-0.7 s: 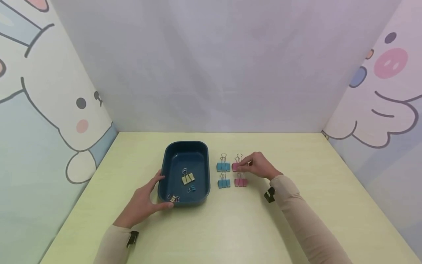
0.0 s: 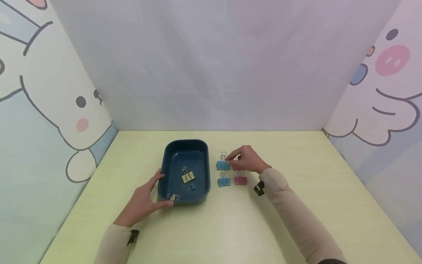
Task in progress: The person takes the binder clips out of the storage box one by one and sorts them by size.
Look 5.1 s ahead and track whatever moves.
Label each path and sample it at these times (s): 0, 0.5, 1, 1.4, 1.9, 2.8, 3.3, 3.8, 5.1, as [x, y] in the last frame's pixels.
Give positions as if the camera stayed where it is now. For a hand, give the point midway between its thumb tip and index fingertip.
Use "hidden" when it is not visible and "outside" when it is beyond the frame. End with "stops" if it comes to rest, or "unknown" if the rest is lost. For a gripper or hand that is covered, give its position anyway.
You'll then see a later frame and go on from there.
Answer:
medium yellow binder clip: [188, 177] [188, 177] [188, 177] [188, 178] [190, 177] [196, 170] [203, 166] [216, 165] [255, 178]
right hand: [227, 164] [201, 164] [184, 169] [182, 171] [183, 170] [193, 161] [199, 158] [212, 155] [256, 171]

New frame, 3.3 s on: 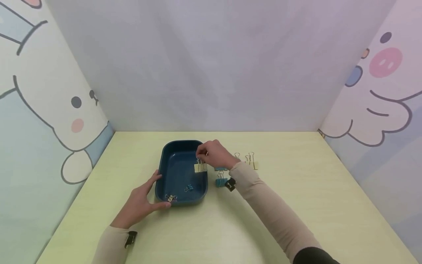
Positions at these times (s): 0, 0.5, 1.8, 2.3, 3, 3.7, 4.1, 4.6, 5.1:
medium yellow binder clip: [200, 167] [214, 166] [252, 179] stops
right hand: [196, 158] [210, 156] [254, 171] [252, 167] [221, 166] [185, 183] [184, 188] stops

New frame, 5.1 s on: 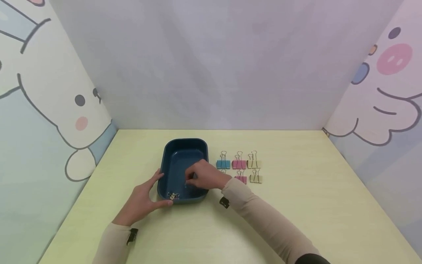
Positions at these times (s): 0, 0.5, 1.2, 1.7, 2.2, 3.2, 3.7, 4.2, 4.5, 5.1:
small blue binder clip: [187, 186] [199, 183] [217, 184] [223, 192] [224, 194] stops
small pink binder clip: [176, 197] [176, 197] [176, 197] [176, 197] [176, 197] [176, 197] [176, 197] [178, 193] [179, 192] [182, 188]
right hand: [185, 186] [197, 183] [216, 185] [223, 194] [223, 195] [222, 192] [194, 184] [173, 195] [167, 200] [178, 188]

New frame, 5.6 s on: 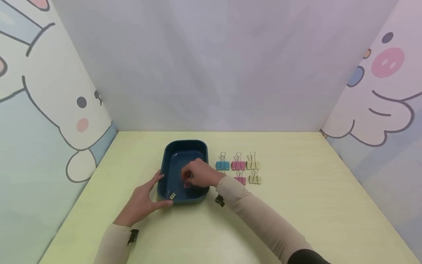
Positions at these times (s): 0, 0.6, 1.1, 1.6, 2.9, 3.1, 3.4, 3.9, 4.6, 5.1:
small pink binder clip: [187, 186] [192, 184] [203, 178] [214, 174] [239, 195] stops
right hand: [182, 183] [188, 182] [200, 176] [215, 173] [235, 187] [234, 184] [224, 176] [198, 179] [167, 192] [168, 195]

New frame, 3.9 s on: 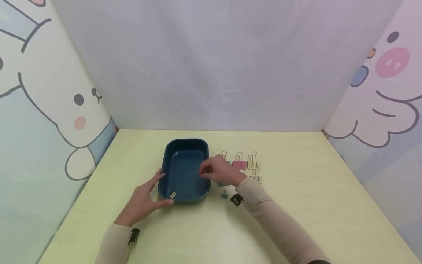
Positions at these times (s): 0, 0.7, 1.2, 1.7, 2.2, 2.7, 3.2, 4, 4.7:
small yellow binder clip: [173, 195] [173, 195] hidden hidden hidden [183, 191] [190, 180] [237, 179] [253, 190]
right hand: [199, 179] [168, 192] [169, 195] [172, 199] [168, 200] [179, 192] [189, 180] [240, 181] [254, 189]

